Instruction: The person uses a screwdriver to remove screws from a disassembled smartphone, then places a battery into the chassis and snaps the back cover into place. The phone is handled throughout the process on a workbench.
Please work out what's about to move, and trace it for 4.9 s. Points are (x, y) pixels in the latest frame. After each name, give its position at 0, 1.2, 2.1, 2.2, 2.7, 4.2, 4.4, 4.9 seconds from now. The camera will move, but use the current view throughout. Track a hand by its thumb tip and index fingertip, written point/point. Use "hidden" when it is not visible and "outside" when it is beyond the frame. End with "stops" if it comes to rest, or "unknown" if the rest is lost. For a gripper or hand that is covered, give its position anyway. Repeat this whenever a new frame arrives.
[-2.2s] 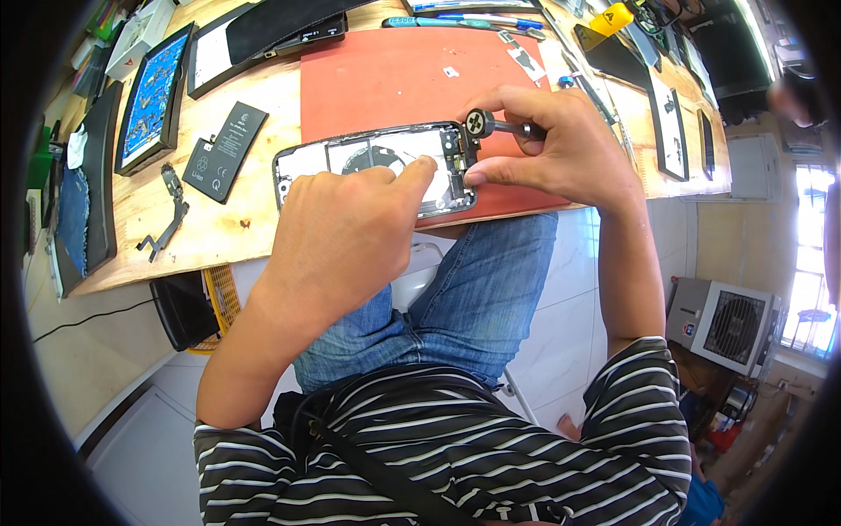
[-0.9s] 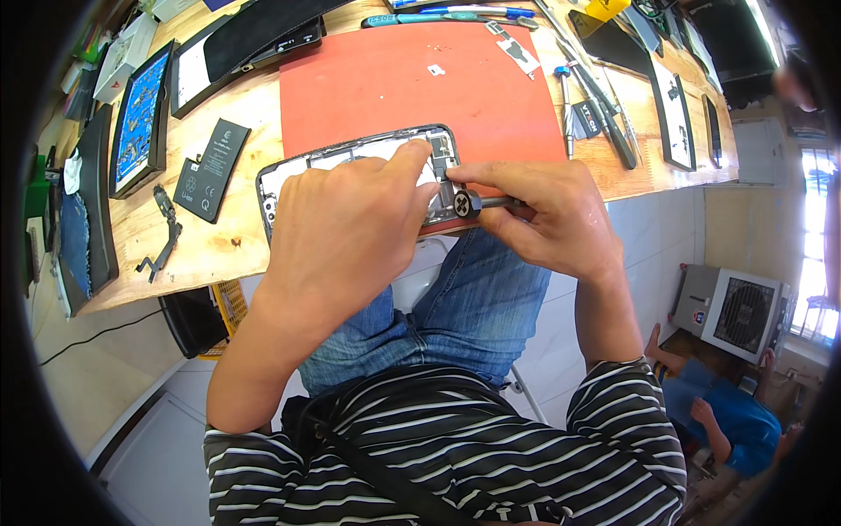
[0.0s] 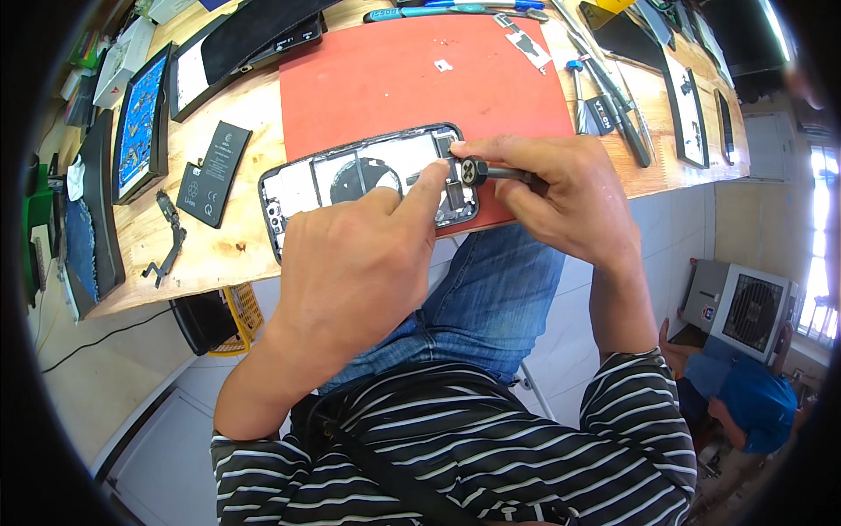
silver precision screwdriver with black cap: (502, 174) (486, 138) (568, 140) (563, 140) (553, 149) (555, 165) (557, 163) (565, 159)
left hand: (424, 226)/(444, 168) (410, 221)/(435, 163) (411, 210)/(435, 177) (412, 209)/(432, 175) (427, 203)/(442, 172) (435, 196)/(442, 172) (434, 196)/(440, 172) (442, 203)/(441, 174)
right hand: (506, 175)/(467, 144) (489, 149)/(468, 134) (566, 137)/(575, 102) (537, 150)/(572, 108) (532, 159)/(572, 127) (539, 176)/(580, 138) (541, 174)/(581, 138) (551, 166)/(595, 124)

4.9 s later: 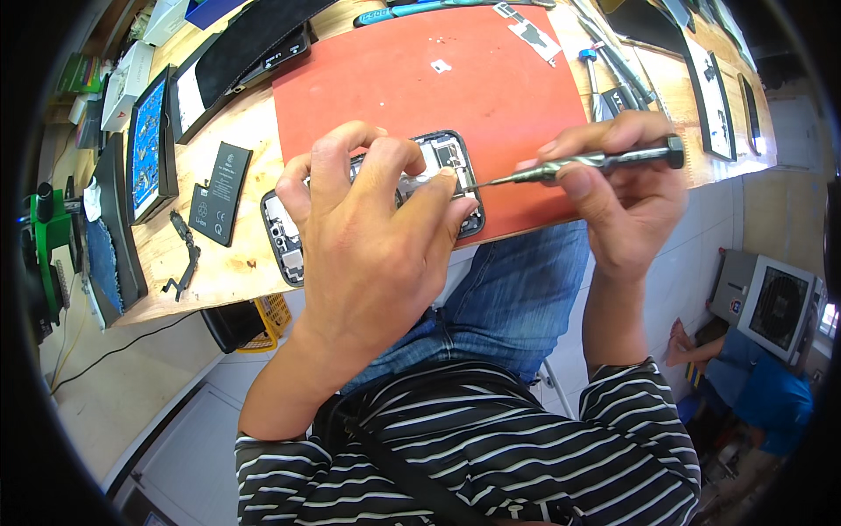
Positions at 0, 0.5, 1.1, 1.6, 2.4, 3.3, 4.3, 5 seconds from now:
silver precision screwdriver with black cap: (576, 166) (552, 69) (530, 62) (497, 71) (500, 67) (560, 131) (555, 122) (551, 120)
left hand: (450, 211)/(446, 183) (447, 222)/(441, 188) (446, 228)/(444, 190) (450, 225)/(439, 185) (447, 232)/(442, 195) (449, 221)/(446, 191) stops
right hand: (560, 173)/(609, 124) (529, 95)/outside (492, 109)/outside (485, 115)/(429, 2) (483, 109)/(436, 9) (532, 134)/(613, 56) (531, 130)/(606, 56) (526, 130)/(600, 53)

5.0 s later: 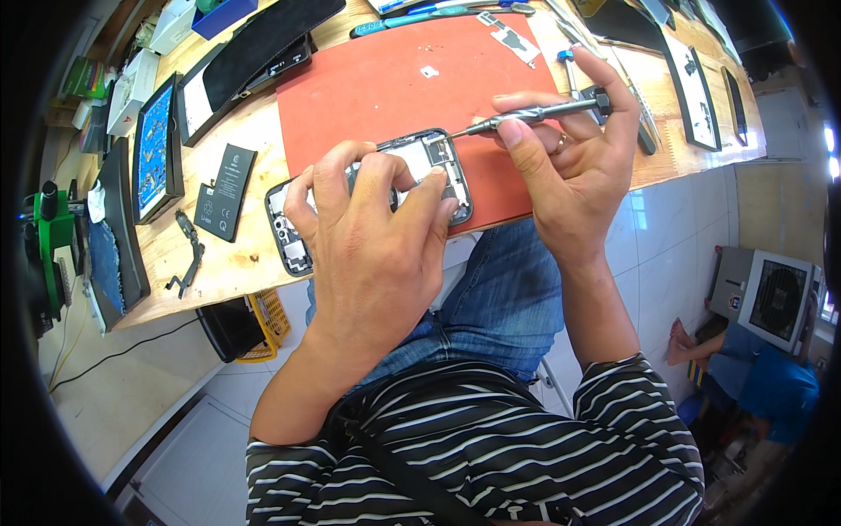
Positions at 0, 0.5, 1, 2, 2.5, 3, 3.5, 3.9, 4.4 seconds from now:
silver precision screwdriver with black cap: (531, 116) (540, 122) (540, 145) (537, 145) (537, 146) (521, 77) (490, 73) (489, 69) (539, 113)
right hand: (508, 126)/(573, 51) (524, 130)/(594, 58) (532, 152)/(597, 60) (530, 151)/(593, 60) (532, 151)/(594, 58) (498, 108)/outside (461, 111)/outside (472, 102)/outside (531, 112)/outside

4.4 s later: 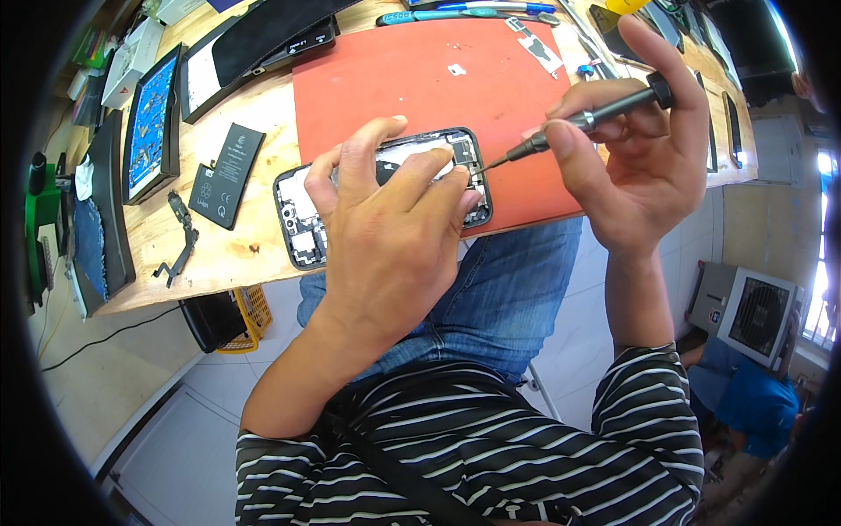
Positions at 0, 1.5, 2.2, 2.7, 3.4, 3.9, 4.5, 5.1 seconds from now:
silver precision screwdriver with black cap: (572, 126) (536, 92) (497, 90) (491, 80) (480, 79) (592, 119) (585, 122) (595, 160)
left hand: (466, 200)/(463, 177) (464, 212)/(462, 178) (472, 221)/(461, 179) (477, 231)/(464, 176) (475, 236)/(459, 178) (447, 184)/(447, 157) (446, 160)/(437, 153) (443, 153)/(448, 163)
right hand: (563, 124)/(634, 24) (509, 108)/(558, 12) (491, 117)/(447, 25) (455, 107)/outside (472, 104)/(428, 23) (594, 105)/(655, 71) (585, 111)/(643, 75) (598, 168)/(686, 114)

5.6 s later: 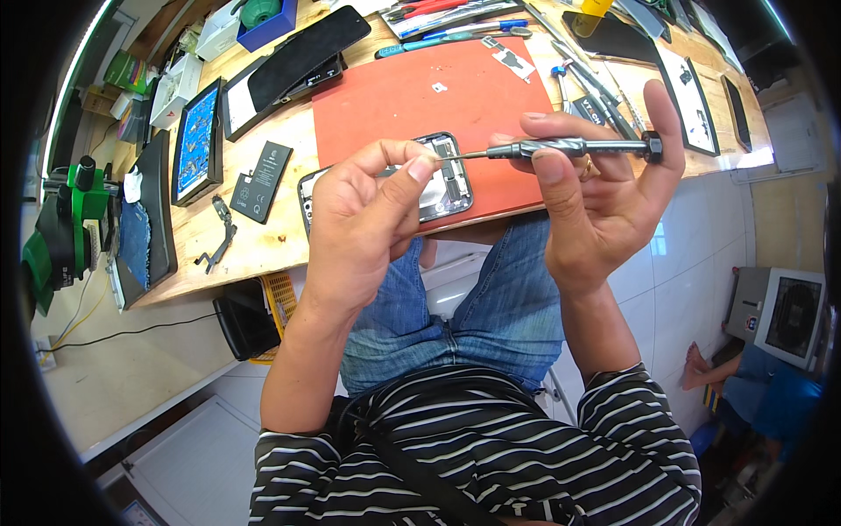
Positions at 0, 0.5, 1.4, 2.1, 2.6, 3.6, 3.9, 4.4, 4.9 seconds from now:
silver precision screwdriver with black cap: (552, 147) (548, 132) (517, 115) (472, 108) (480, 107) (476, 107) (582, 116) (553, 149) (546, 154)
left hand: (423, 155)/(435, 163) (425, 160)/(433, 157) (429, 205)/(415, 158) (444, 216)/(430, 161) (447, 218)/(429, 165) (443, 156)/(441, 145) (440, 147)/(436, 136) (423, 152)/(443, 176) (419, 155)/(440, 174)
right hand: (551, 156)/(648, 79) (539, 139)/(634, 45) (504, 135)/(528, 30) (477, 140)/(430, 43) (469, 133)/(434, 55) (476, 137)/(455, 56) (575, 111)/(635, 50) (544, 159)/(659, 59) (535, 163)/(658, 64)

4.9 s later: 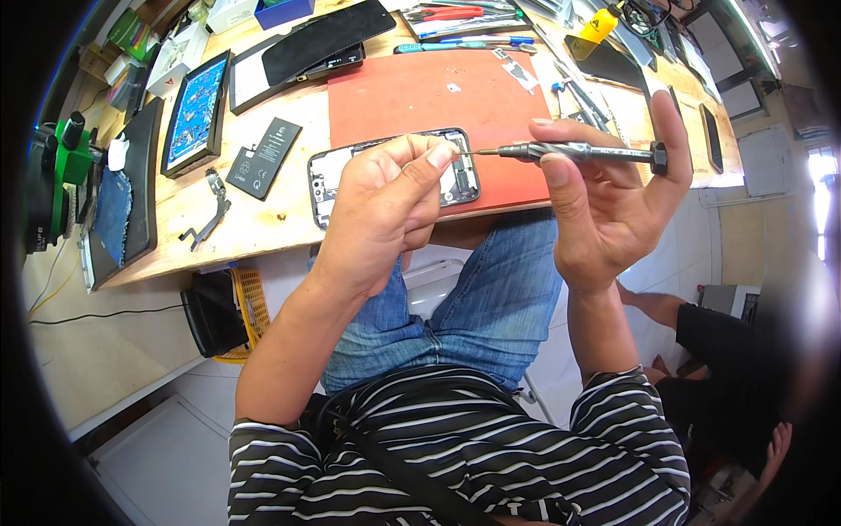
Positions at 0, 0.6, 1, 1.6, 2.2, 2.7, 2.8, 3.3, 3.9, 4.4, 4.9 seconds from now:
silver precision screwdriver with black cap: (562, 151) (558, 156) (556, 149) (526, 136) (500, 135) (492, 133) (489, 133) (489, 135) (493, 122) (482, 132) (546, 138)
left hand: (443, 142)/(456, 163) (441, 138)/(456, 156) (446, 142)/(457, 156) (414, 176)/(417, 148) (422, 189)/(425, 158) (448, 225)/(439, 179) (456, 230)/(444, 180) (466, 234)/(448, 180) (456, 240)/(438, 178) (420, 199)/(418, 153) (409, 108)/(398, 104)
right hand: (554, 157)/(658, 88) (540, 168)/(655, 97) (537, 158)/(641, 90) (511, 150)/(542, 67) (495, 154)/(498, 62) (490, 152)/(479, 72) (488, 152)/(475, 73) (481, 155)/(468, 77) (485, 146)/(473, 69) (481, 153)/(462, 79) (533, 142)/(588, 80)

